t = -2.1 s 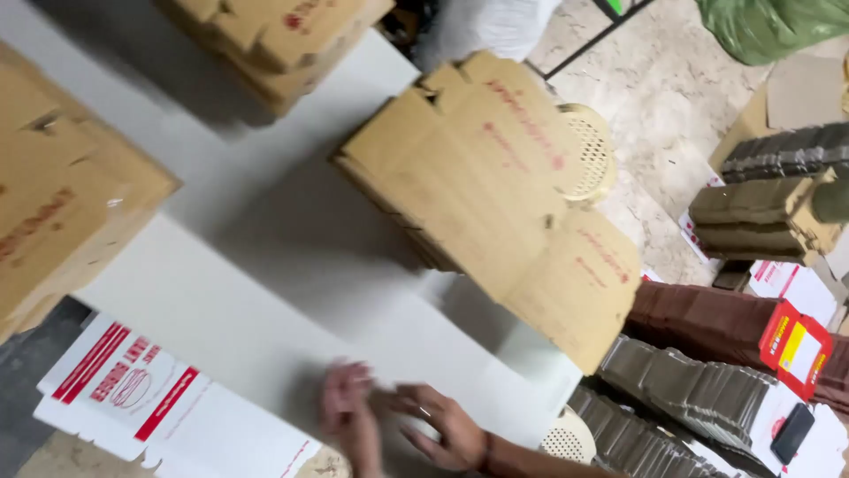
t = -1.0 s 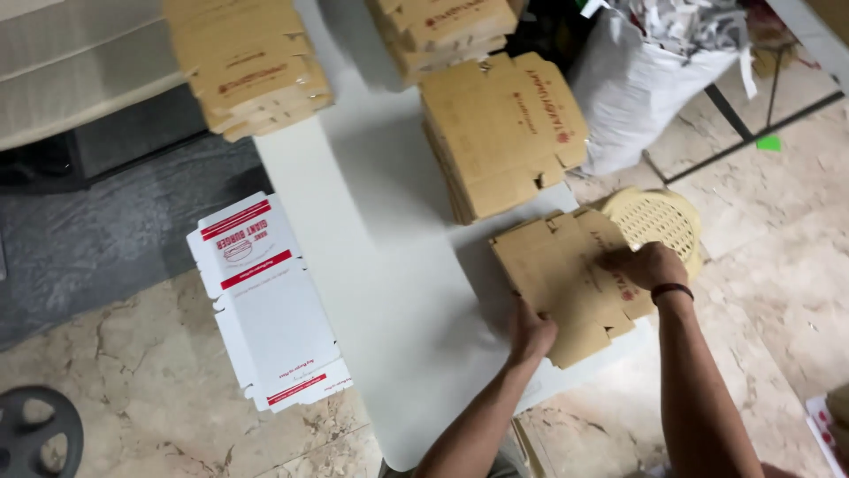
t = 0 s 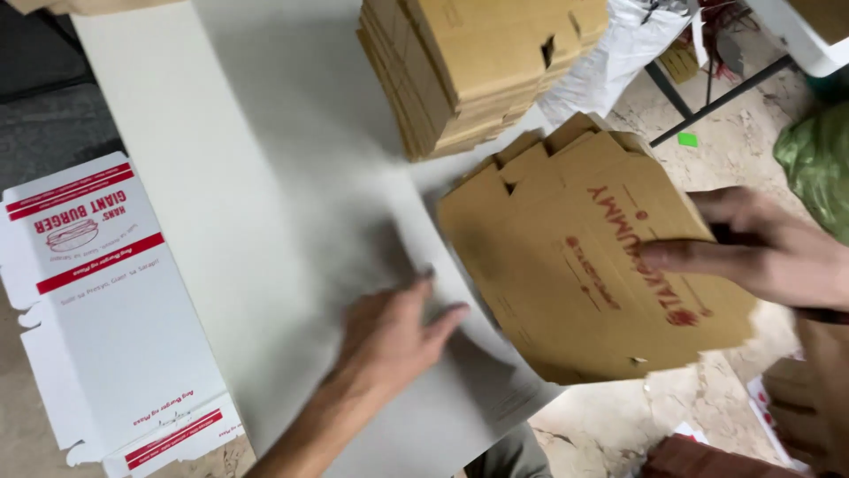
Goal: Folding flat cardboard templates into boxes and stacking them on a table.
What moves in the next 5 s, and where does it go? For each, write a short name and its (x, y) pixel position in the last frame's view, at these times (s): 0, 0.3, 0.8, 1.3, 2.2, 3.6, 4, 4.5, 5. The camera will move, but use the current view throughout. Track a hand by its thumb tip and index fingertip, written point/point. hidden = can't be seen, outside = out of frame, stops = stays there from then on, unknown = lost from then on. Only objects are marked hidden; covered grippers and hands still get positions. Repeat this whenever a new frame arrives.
bundle of brown Takoyummy cardboard templates: (590, 259) (449, 427) (394, 476) outside outside outside outside outside outside
left hand: (464, 308)/(431, 270) (371, 450)/(310, 367) outside/(233, 467) outside/(258, 452) outside outside outside outside outside
right hand: (659, 263)/(694, 300) (484, 432)/(490, 373) outside/(444, 380) outside/(342, 394) outside outside outside outside outside

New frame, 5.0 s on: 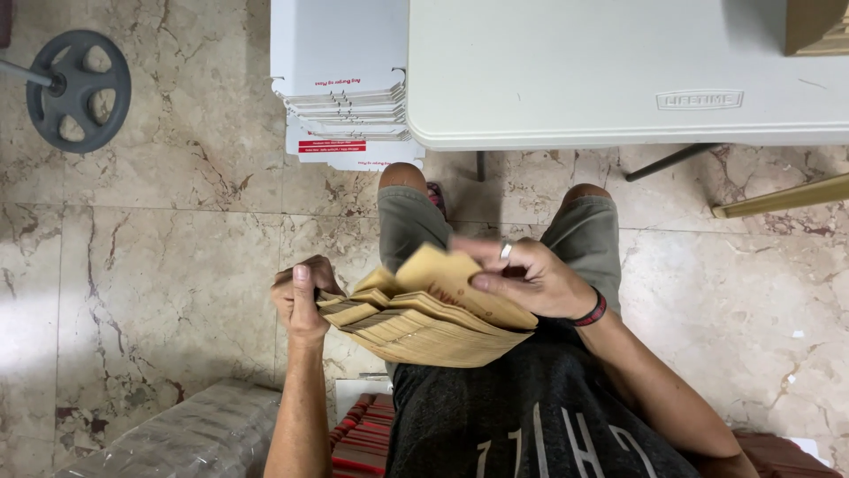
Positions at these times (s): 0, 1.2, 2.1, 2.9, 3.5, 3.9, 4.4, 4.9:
bundle of brown Takoyummy cardboard templates: (424, 319) (420, 297) (409, 301) stops
left hand: (302, 266)/(334, 306) (308, 237)/(333, 274) (290, 249)/(320, 284) (292, 246)/(325, 280) (298, 248)/(328, 282) (305, 244)/(331, 278) (305, 240)/(334, 275) (297, 248)/(327, 282)
right hand: (479, 281)/(453, 258) (474, 261)/(450, 259) (439, 291)/(417, 270) (439, 310)/(412, 278) (425, 276)/(392, 259) (422, 317)/(403, 272) (429, 316)/(404, 270) (434, 313)/(404, 272)

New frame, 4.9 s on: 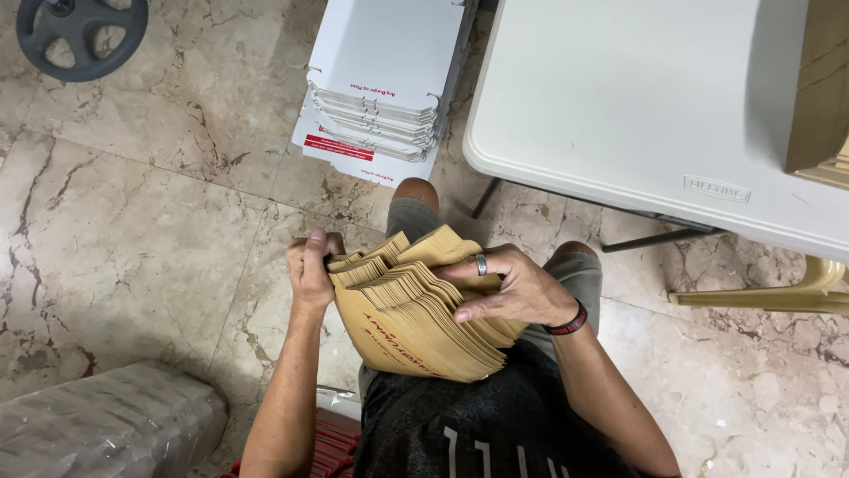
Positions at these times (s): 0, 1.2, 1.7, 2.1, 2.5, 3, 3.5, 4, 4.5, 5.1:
left hand: (319, 231)/(337, 272) (325, 229)/(342, 271) (326, 229)/(341, 270) (328, 227)/(343, 268) (327, 229)/(341, 271) (329, 228)/(343, 270) (334, 223)/(346, 264) (331, 227)/(344, 267) (331, 227)/(345, 267) (338, 223)/(350, 263)
right hand: (460, 320)/(438, 275) (458, 334)/(439, 279) (461, 319)/(441, 271) (454, 333)/(437, 277) (457, 329)/(439, 278) (456, 299)/(435, 263) (448, 331)/(440, 269) (450, 329)/(440, 271) (454, 319)/(444, 273) (453, 340)/(435, 264)

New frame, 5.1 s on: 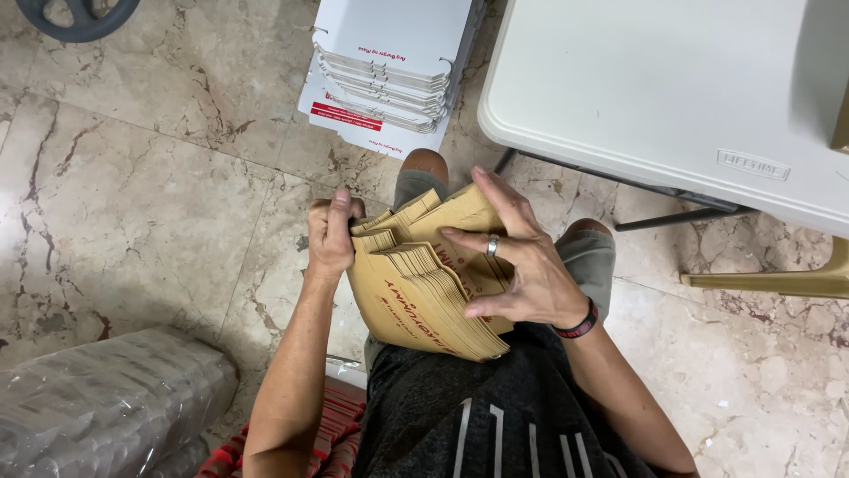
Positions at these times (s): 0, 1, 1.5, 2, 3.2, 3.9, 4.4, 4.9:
right hand: (461, 317)/(444, 238) (462, 287)/(444, 246) (456, 316)/(443, 246) (473, 264)/(438, 253) (450, 306)/(435, 254) (449, 326)/(435, 256) stops

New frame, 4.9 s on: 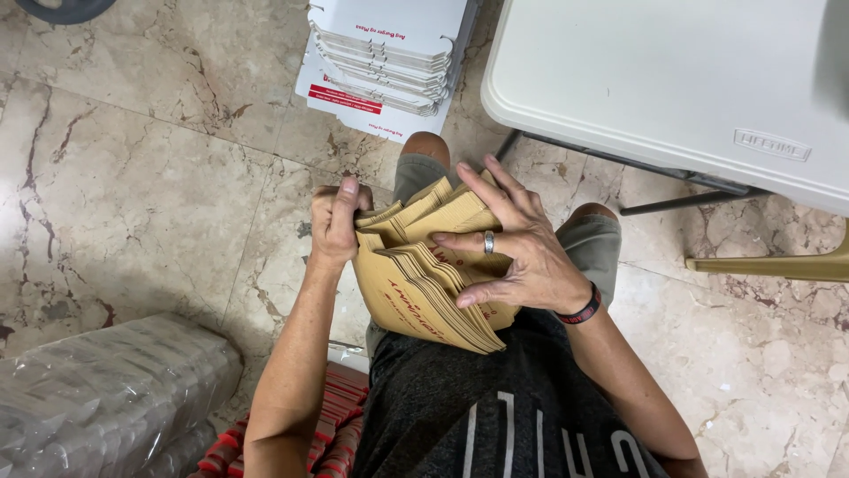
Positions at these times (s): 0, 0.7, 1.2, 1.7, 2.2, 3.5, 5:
bundle of brown Takoyummy cardboard templates: (431, 268) (428, 266) (427, 267) (427, 266) (428, 267) (429, 266) (477, 241)
left hand: (352, 181)/(365, 226) (352, 179)/(364, 228) (351, 182)/(353, 227) (352, 183)/(352, 228) (353, 182)/(363, 222) (357, 181)/(363, 223) (459, 125)/(396, 168)
right hand: (456, 312)/(438, 245) (471, 254)/(433, 243) (445, 311)/(431, 245) (452, 303)/(434, 243) (467, 255)/(434, 236) (452, 302)/(437, 245) (512, 258)/(621, 171)

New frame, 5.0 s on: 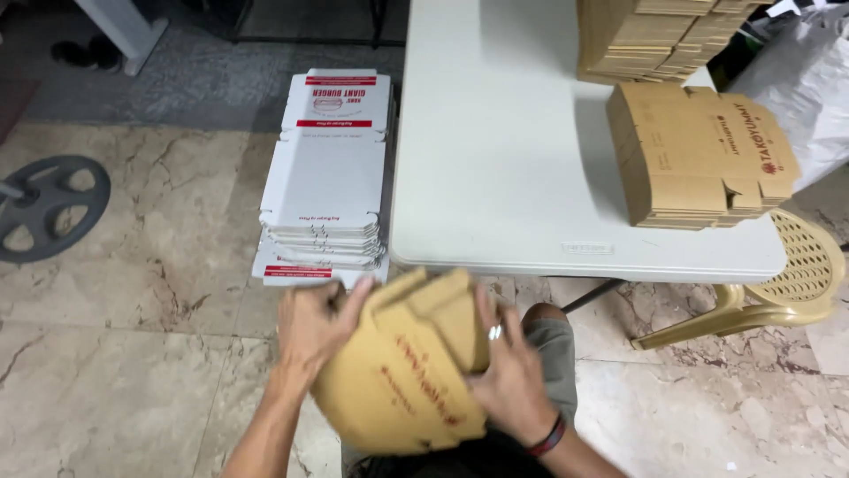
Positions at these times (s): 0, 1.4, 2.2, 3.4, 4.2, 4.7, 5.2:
bundle of brown Takoyummy cardboard templates: (405, 365) (474, 174) stops
bundle of brown Takoyummy cardboard templates: (706, 146) (660, 92) (706, 143) (754, 97) (488, 109) (491, 114) (430, 215)
left hand: (369, 281)/(328, 323) (541, 122)/(516, 83) (678, 174)/(638, 170) (660, 170)/(614, 120) (427, 156)/(403, 112) (415, 161)/(409, 123) (431, 233)/(418, 271)
right hand: (437, 373)/(487, 286) (756, 94)/(756, 91) (730, 151)/(779, 148) (798, 68)/(770, 83) (543, 113)/(540, 42) (468, 91)/(494, 73) (496, 199)/(531, 234)

